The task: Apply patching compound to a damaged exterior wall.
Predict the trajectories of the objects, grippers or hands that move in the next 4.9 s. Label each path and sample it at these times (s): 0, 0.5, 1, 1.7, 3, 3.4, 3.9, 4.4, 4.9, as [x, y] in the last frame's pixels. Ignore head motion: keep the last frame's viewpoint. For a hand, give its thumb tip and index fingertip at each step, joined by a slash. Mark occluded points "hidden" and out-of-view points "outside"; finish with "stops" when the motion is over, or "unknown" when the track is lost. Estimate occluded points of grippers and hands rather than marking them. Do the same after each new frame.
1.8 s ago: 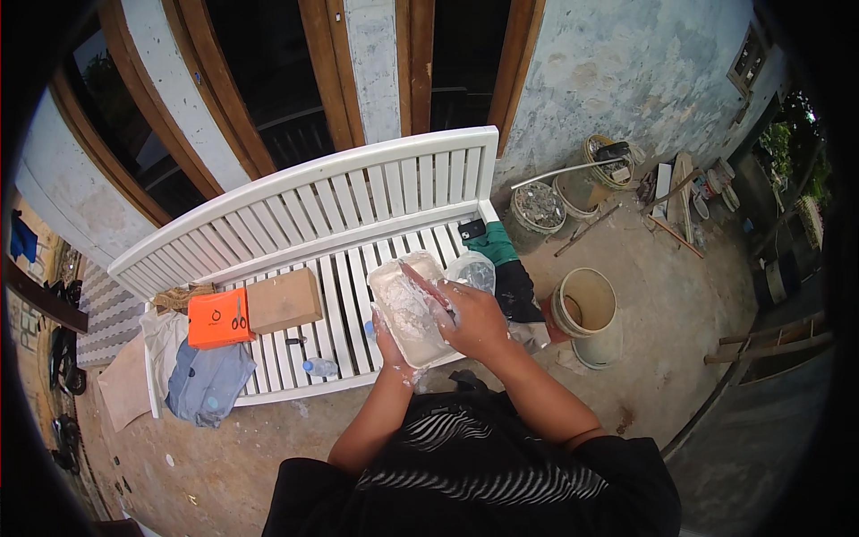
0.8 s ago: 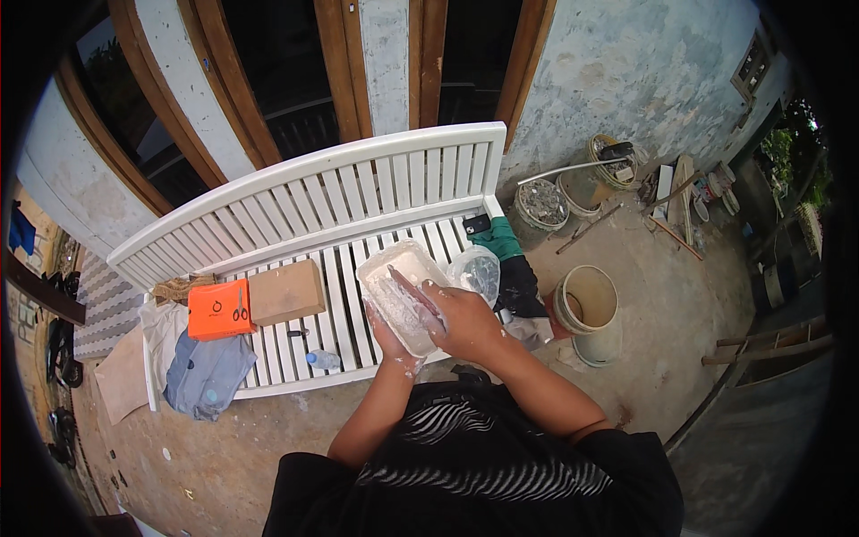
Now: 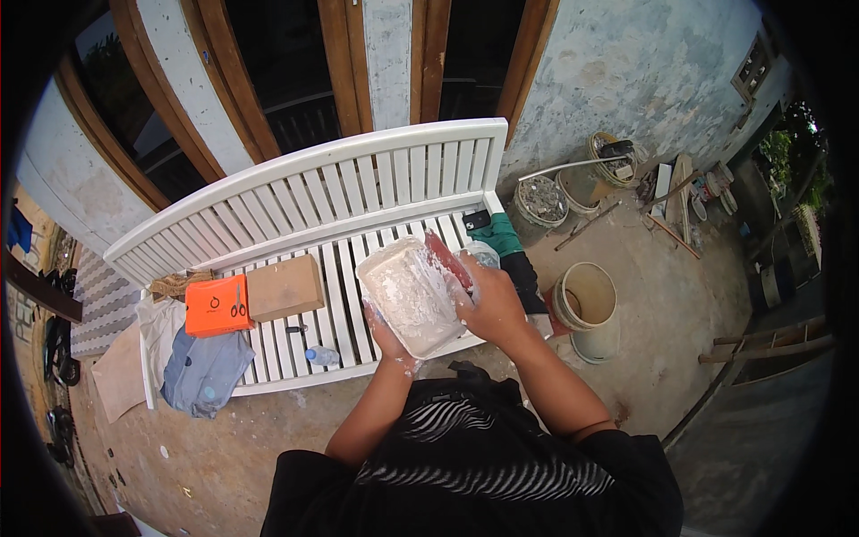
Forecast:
red plastic putty scraper: [446, 263] [421, 284] [435, 276] [439, 260] [412, 294] [445, 268] [405, 304] [438, 282] [427, 280]
right hand: [450, 284]/[454, 260] [431, 301]/[432, 274] [445, 294]/[444, 265] [445, 281]/[447, 253] [419, 315]/[423, 288] [446, 292]/[454, 264] [418, 322]/[412, 290] [447, 308]/[443, 276] [431, 300]/[434, 273]

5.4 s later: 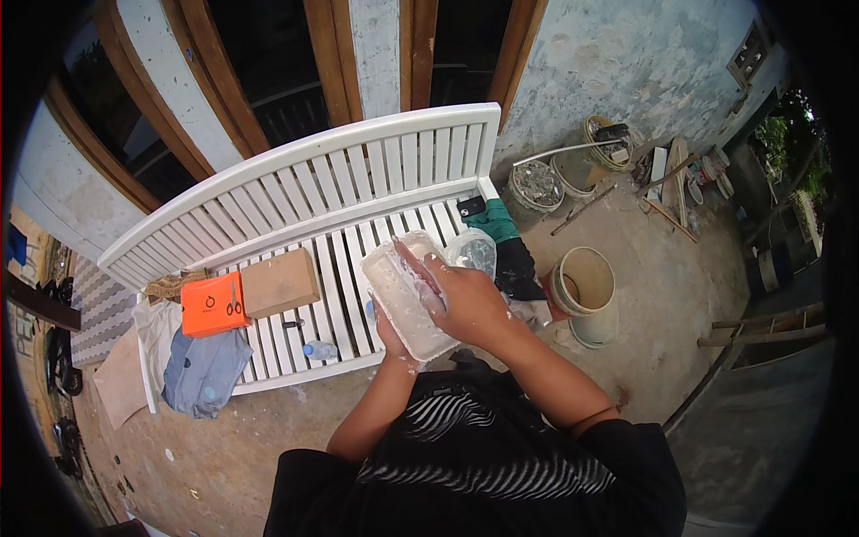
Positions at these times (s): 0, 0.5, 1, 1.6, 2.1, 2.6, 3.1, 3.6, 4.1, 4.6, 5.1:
white rectangular plastic mixing tray: [412, 295] [417, 295] [407, 292] [417, 296] [405, 294] [410, 293] [409, 296] [411, 295] [415, 295] [436, 319] [428, 322]
red plastic putty scraper: [416, 268] [414, 267] [415, 289] [427, 270] [407, 298] [442, 256] [409, 286] [433, 272] [440, 270] [455, 307] [445, 307]
translucent plastic bag of white powder: [471, 252] [471, 252] [471, 252] [471, 252] [471, 252] [471, 252] [471, 252] [471, 252] [471, 252] [471, 252] [451, 230]
left hand: [372, 292]/[398, 262] [378, 289]/[400, 263] [370, 292]/[394, 266] [372, 293]/[400, 268] [367, 298]/[391, 271] [367, 292]/[395, 266] [374, 295]/[393, 272] [369, 295]/[397, 270] [369, 291]/[400, 272] [410, 313]/[421, 309] [408, 322]/[413, 321]
right hand: [424, 294]/[426, 262] [418, 293]/[418, 261] [426, 312]/[420, 274] [435, 293]/[434, 262] [419, 315]/[413, 287] [446, 278]/[448, 251] [419, 309]/[413, 280] [434, 295]/[434, 268] [441, 291]/[450, 263] [469, 311]/[474, 298] [487, 275]/[485, 275]

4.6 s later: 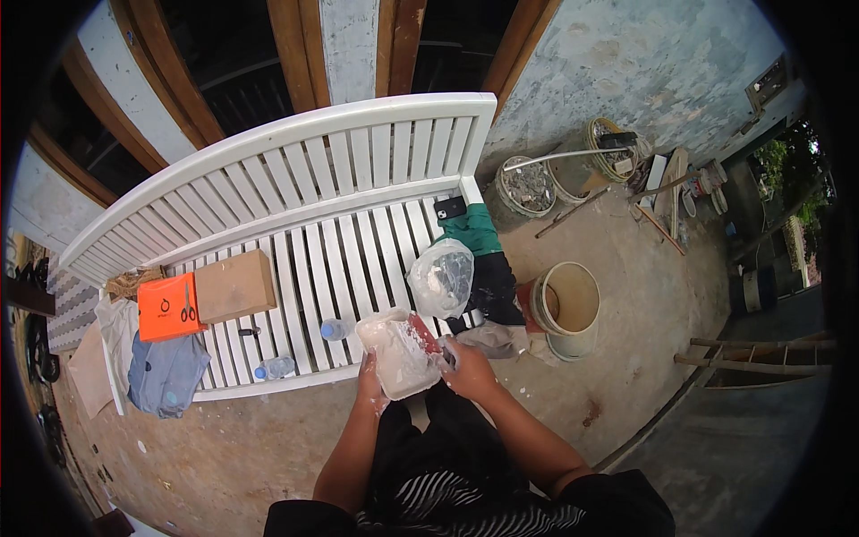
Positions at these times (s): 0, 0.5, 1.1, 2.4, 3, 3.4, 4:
white rectangular plastic mixing tray: [399, 353] [393, 335] [393, 333] [417, 308] [419, 303] [416, 302] [413, 309]
red plastic putty scraper: [421, 336] [414, 319] stops
translucent plastic bag of white powder: [442, 278] [442, 277] [451, 284] [454, 265] stops
left hand: [368, 347]/[382, 338] [372, 336]/[377, 333] [373, 333]/[379, 329] [396, 308]/[398, 305] [403, 303]/[406, 296] [401, 302]/[403, 296] [392, 311]/[396, 305]
right hand: [435, 360]/[442, 341] [461, 293]/[460, 292] [442, 303]/[444, 297] [447, 283]/[448, 271] [427, 303]/[424, 293] [428, 306]/[426, 297] [447, 290]/[455, 278]

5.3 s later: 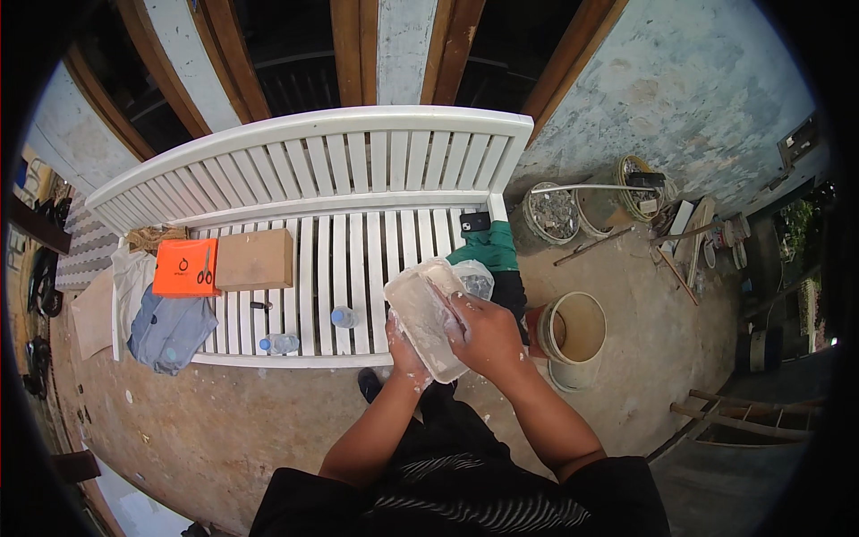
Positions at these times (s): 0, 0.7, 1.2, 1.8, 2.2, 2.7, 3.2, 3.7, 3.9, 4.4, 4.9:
white rectangular plastic mixing tray: [432, 318] [395, 327] [396, 331] [398, 338] [397, 342] [394, 339] [398, 343] [401, 343] stops
red plastic putty scraper: [444, 303] [382, 331] [381, 349] [398, 357] [397, 349] [386, 368] [379, 359] [403, 365] [390, 370] [432, 358] [412, 365]
left hand: [389, 308]/[422, 286] [347, 313]/[387, 288] [344, 313]/[386, 292] [342, 316]/[387, 294] [346, 319]/[390, 295] [341, 318]/[386, 296] [348, 320]/[394, 299] [344, 317]/[390, 293] [348, 317]/[393, 295] stops
right hand: [451, 322]/[451, 297] [401, 350]/[398, 321] [399, 362]/[396, 337] [410, 368]/[412, 336] [412, 359]/[415, 330] [403, 376]/[404, 343] [399, 367]/[402, 344] [414, 371]/[421, 339] [408, 374]/[412, 344] [439, 361]/[450, 328] [423, 365]/[430, 342]

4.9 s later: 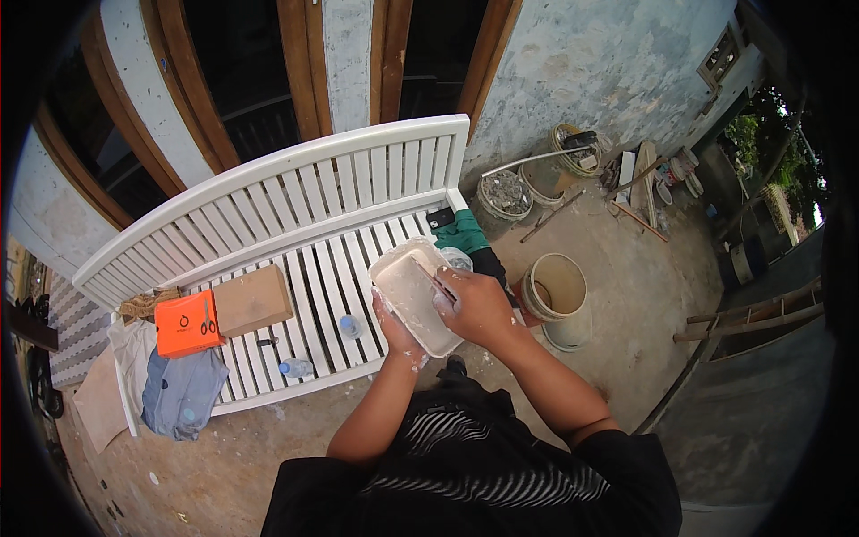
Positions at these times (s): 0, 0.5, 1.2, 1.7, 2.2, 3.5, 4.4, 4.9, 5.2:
red plastic putty scraper: [434, 282] [403, 308] [439, 272] [416, 297] [455, 264] [435, 265] stops
right hand: [439, 298]/[440, 277] [415, 323]/[410, 299] [442, 290]/[438, 271] [424, 313]/[423, 292] [456, 283]/[460, 264] [440, 309]/[433, 300] [438, 297]/[428, 290] [442, 310]/[431, 308] [444, 307]/[434, 302]

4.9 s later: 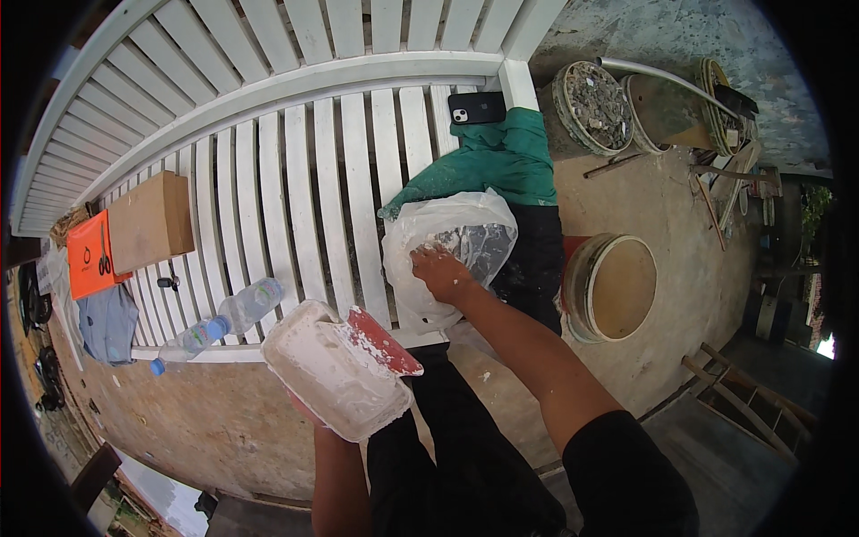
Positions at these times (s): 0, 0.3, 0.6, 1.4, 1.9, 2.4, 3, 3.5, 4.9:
white rectangular plastic mixing tray: hidden hidden hidden [364, 319] [396, 304] [377, 315] [349, 348] [352, 344] [404, 372]
right hand: [431, 280]/[414, 269] [435, 276]/[422, 260] [428, 275]/[419, 259] [449, 269]/[449, 258] [404, 311]/[393, 289] [437, 282]/[434, 263] [432, 289]/[422, 278] [426, 284]/[428, 275] [401, 466]/[383, 431]

